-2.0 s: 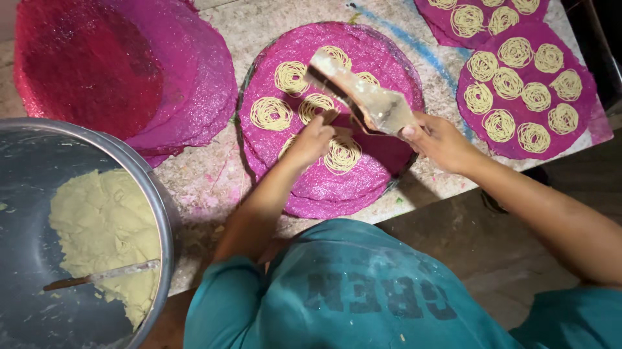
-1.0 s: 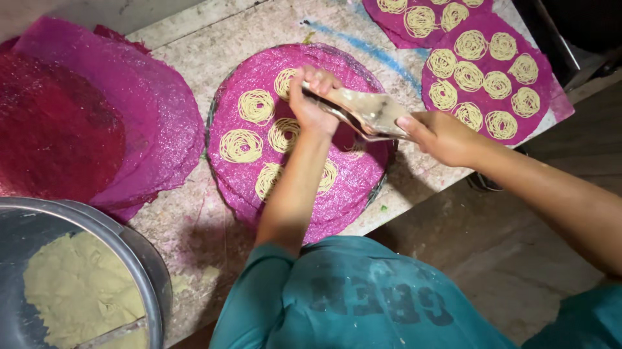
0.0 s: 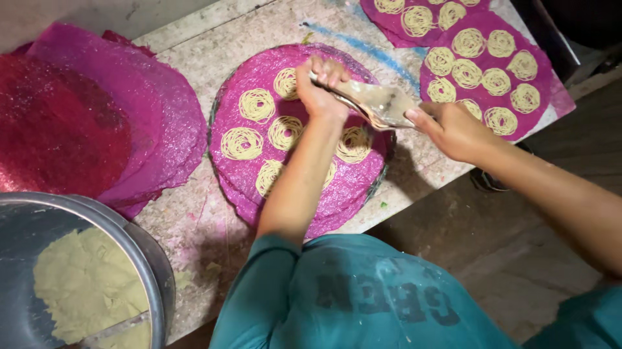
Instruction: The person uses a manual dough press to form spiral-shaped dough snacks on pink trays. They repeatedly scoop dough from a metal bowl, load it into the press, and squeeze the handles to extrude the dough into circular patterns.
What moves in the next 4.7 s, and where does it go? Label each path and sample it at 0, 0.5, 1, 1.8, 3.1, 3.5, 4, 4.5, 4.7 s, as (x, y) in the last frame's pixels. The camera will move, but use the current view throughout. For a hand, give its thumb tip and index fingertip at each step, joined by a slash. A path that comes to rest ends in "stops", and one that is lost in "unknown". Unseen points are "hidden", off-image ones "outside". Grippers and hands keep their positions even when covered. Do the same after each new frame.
wooden dough press: (379, 105) (375, 106) (446, 126) (403, 173) (416, 178) stops
pink mesh sheet with eight dough spirals: (296, 134) (296, 134) (296, 134) (294, 140) (303, 150) (345, 133) (483, 87) stops
left hand: (308, 59)/(317, 74) (334, 108)/(349, 115) (265, 147)/(268, 131) (218, 178)/(208, 167) (224, 160)/(220, 160) (271, 102)/(264, 97) (424, 46)/(420, 41) (376, 61)/(372, 49) (314, 78)/(310, 69)
right hand: (412, 114)/(416, 123) (400, 122)/(403, 122) (450, 160)/(445, 162) (408, 160)/(416, 145) (364, 115)/(367, 113) (423, 94)/(423, 90) (575, 68)/(578, 66) (514, 144)/(519, 132) (440, 211)/(459, 177)

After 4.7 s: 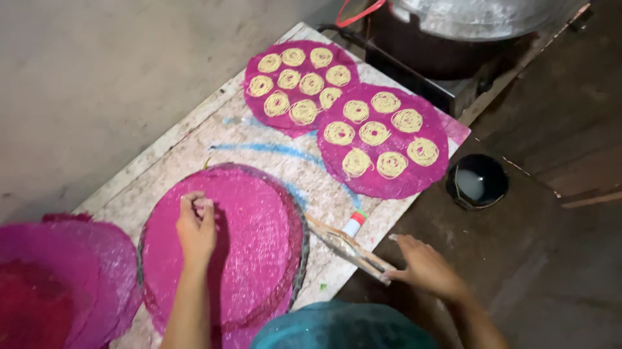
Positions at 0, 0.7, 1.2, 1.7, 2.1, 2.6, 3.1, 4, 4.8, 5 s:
wooden dough press: (345, 246) (326, 254) outside outside (217, 329) (230, 276) (237, 271) (235, 276) (183, 274) (183, 273)
small scrap of dough: hidden hidden hidden hidden hidden hidden (288, 247) (216, 250) (228, 277) (225, 280)
left hand: (211, 202)/(206, 195) (287, 289)/(270, 247) outside outside (241, 343)/(256, 324) (248, 300)/(253, 288) (265, 283)/(261, 268) (246, 281)/(225, 253) (209, 286)/(208, 278) (205, 283)/(200, 275)
right hand: (384, 276)/(392, 234) (363, 287)/(363, 275) outside (273, 338)/(269, 335) (270, 324)/(226, 296) (255, 269)/(253, 248) (295, 257)/(295, 237) (224, 257)/(214, 251) (237, 268)/(230, 262) (237, 286)/(224, 274)

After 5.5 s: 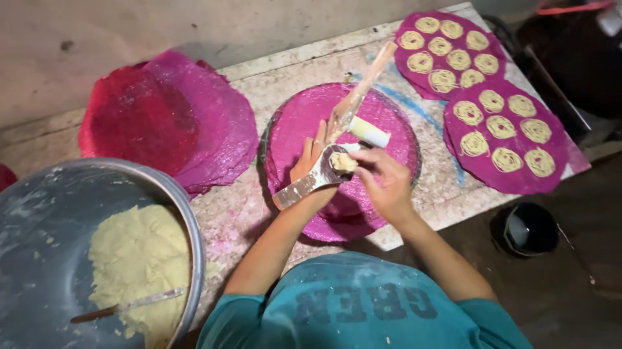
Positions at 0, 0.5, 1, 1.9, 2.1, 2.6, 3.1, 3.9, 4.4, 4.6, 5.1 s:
wooden dough press: (338, 160) (351, 165) (351, 164) (319, 192) (331, 183) (336, 172) (325, 163) (332, 169) (331, 151) (331, 151) (350, 147)
small scrap of dough: (343, 162) (355, 166) hidden hidden hidden hidden hidden hidden hidden hidden hidden
left hand: (350, 166)/(330, 120) (361, 172)/(341, 131) (359, 173)/(342, 131) (354, 222)/(357, 204) (347, 205)/(350, 185) (270, 134)/(286, 139) (266, 132)/(276, 141) (273, 134)/(281, 145) (277, 141)/(306, 145) (304, 157)/(321, 161) (311, 194)/(313, 182)
right hand: (361, 174)/(357, 157) (374, 192)/(354, 171) (371, 190)/(350, 169) (337, 213)/(327, 193) (358, 193)/(345, 159) (368, 167)/(382, 204) (347, 165)/(362, 180) (358, 169)/(380, 194) (354, 157)/(358, 162) (352, 156)/(365, 170) (372, 156)/(376, 177)

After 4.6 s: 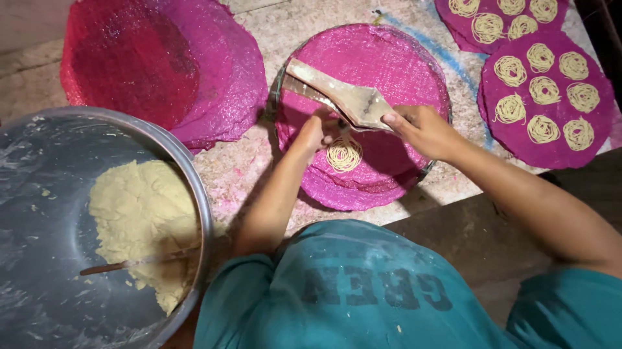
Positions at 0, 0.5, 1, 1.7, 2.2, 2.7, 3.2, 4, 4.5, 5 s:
wooden dough press: (360, 107) (380, 103) (459, 111) (416, 257) (226, 231) outside (34, 222) (18, 228) (56, 220) (47, 233)
wooden-handled knife: (138, 263) (138, 263) (138, 263) (138, 263) (138, 263) (138, 263) (138, 263) (141, 284) (168, 314) (188, 276)
lump of yellow dough: hidden hidden hidden hidden hidden hidden hidden hidden (98, 334) (90, 289)
left hand: (322, 111)/(339, 116) (329, 153)/(332, 140) (335, 160)/(347, 133) (410, 235)/(420, 218) (199, 249)/(233, 242) outside (63, 246)/(53, 227) (44, 247)/(24, 221) (84, 240)/(56, 207) (65, 253)/(34, 206)
right hand: (385, 115)/(395, 131) (405, 115)/(404, 139) (465, 147)/(451, 154) (490, 261)/(485, 243) (324, 160)/(323, 153) (155, 211)/(154, 171) (133, 240)/(125, 220) (107, 307)/(106, 287) (138, 333)/(153, 326) (144, 334)/(151, 298)

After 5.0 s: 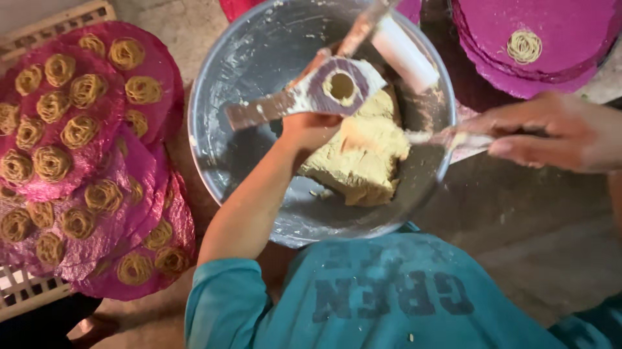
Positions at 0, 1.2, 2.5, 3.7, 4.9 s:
wooden dough press: (339, 86) (280, 71) (349, 50) outside outside
wooden-handled knife: (437, 139) (354, 85) (347, 142) stops
lump of yellow dough: (379, 139) (294, 63) hidden hidden hidden
left hand: (354, 106)/(332, 57) (299, 82)/(257, 22) (337, 84)/(350, 84) outside outside
right hand: (481, 154)/(455, 135) (368, 128)/(360, 104) (470, 77)/outside outside outside/(618, 31)

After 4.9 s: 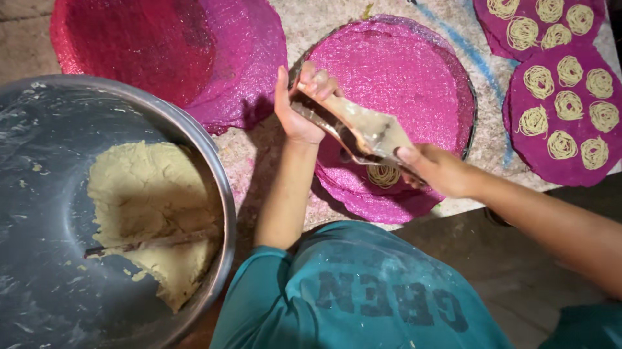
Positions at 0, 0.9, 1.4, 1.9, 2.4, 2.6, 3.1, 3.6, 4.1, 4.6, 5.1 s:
wooden dough press: (367, 134) (364, 120) (376, 118) (380, 113) (412, 102) (427, 104) (453, 111) (441, 111) (361, 122) (355, 113) (361, 100)
left hand: (279, 72)/(302, 87) (261, 55)/(291, 73) (277, 58)/(305, 69) (325, 136)/(328, 110) (335, 142)/(348, 134) (339, 137)/(351, 130) (337, 138)/(346, 126) (303, 107)/(271, 87) (295, 75)/(306, 62) (285, 68)/(294, 82) (284, 54)/(292, 70)
right hand: (404, 150)/(410, 179) (399, 138)/(400, 155) (405, 133)/(408, 146) (405, 136)/(400, 137) (445, 132)/(421, 139) (459, 136)/(428, 138) (483, 149)/(446, 155) (470, 140)/(432, 155) (399, 129)/(405, 168) (386, 116)/(400, 143) (392, 105)/(403, 122)

